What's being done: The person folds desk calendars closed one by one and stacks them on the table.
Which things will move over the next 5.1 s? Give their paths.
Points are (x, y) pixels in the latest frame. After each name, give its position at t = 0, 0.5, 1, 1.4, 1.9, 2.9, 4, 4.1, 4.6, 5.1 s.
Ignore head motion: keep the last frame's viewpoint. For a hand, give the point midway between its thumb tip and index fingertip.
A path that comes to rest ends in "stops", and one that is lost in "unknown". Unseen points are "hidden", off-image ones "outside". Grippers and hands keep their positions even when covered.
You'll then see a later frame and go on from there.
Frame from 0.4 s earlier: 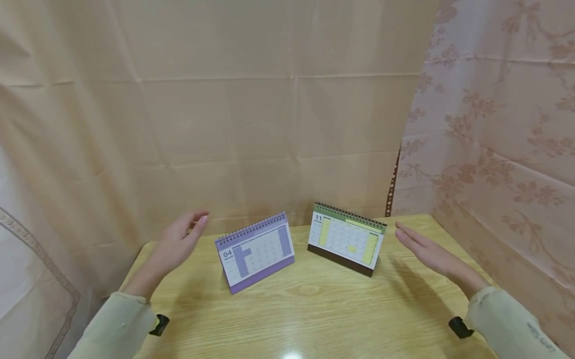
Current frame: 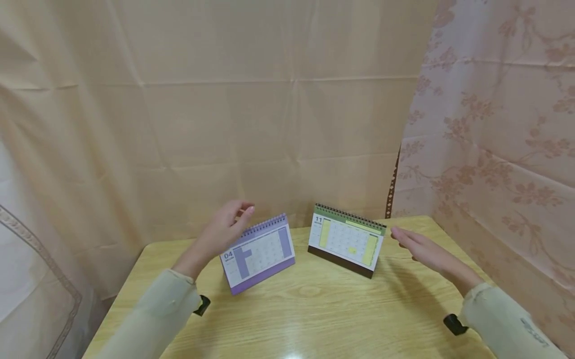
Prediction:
left hand: (257, 208) (305, 209) (312, 208) (313, 206) (321, 204) stops
right hand: (393, 230) (390, 231) (385, 233) (385, 232) (383, 233) stops

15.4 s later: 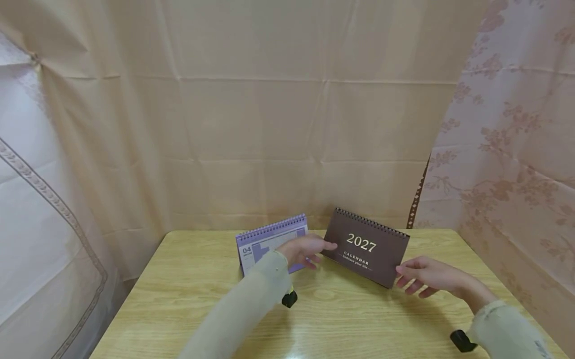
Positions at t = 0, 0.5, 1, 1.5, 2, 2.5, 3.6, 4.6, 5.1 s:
brown 2027 desk calendar with green and yellow pages: (365, 247) (365, 248) (365, 247) (366, 248) (366, 247) (366, 248) (367, 250) (373, 256) (374, 259)
left hand: (332, 246) (332, 245) (333, 241) (333, 241) (334, 239) (333, 231) (341, 236) (341, 257) (336, 264)

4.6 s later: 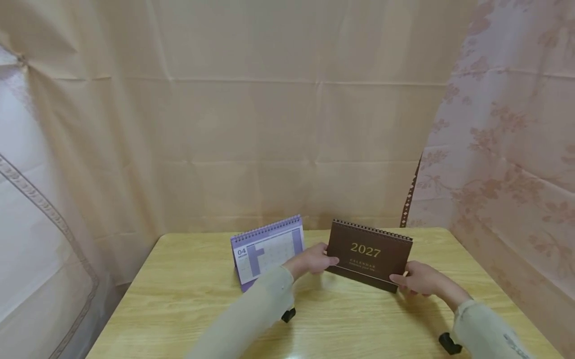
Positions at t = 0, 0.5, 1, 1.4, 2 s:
brown 2027 desk calendar with green and yellow pages: (367, 255) (368, 258) (368, 261) (368, 262) (359, 264)
left hand: (336, 257) (331, 264) (329, 267) (328, 271) (318, 277)

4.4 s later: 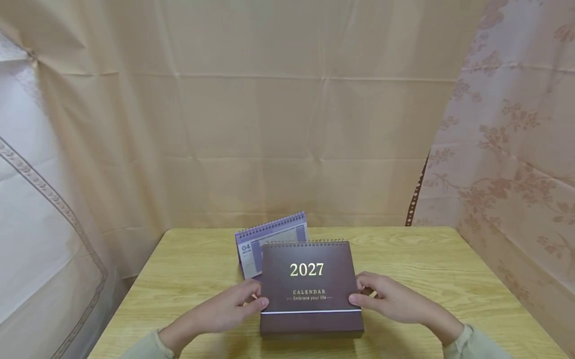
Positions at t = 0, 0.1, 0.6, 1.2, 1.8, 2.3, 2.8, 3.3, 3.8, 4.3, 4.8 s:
brown 2027 desk calendar with green and yellow pages: (309, 286) (310, 286) (311, 288) (311, 283) (313, 285) (311, 286) (312, 288) (312, 289) (313, 293) (314, 297) (314, 303)
left hand: (263, 303) (264, 303) (265, 301) (266, 298) (273, 291) (272, 279) (272, 280) (271, 280) (271, 284) (273, 289) (274, 297)
right hand: (359, 298) (359, 297) (349, 289) (349, 274) (350, 276) (349, 275) (350, 275) (350, 280) (349, 282) (350, 283) (350, 287)

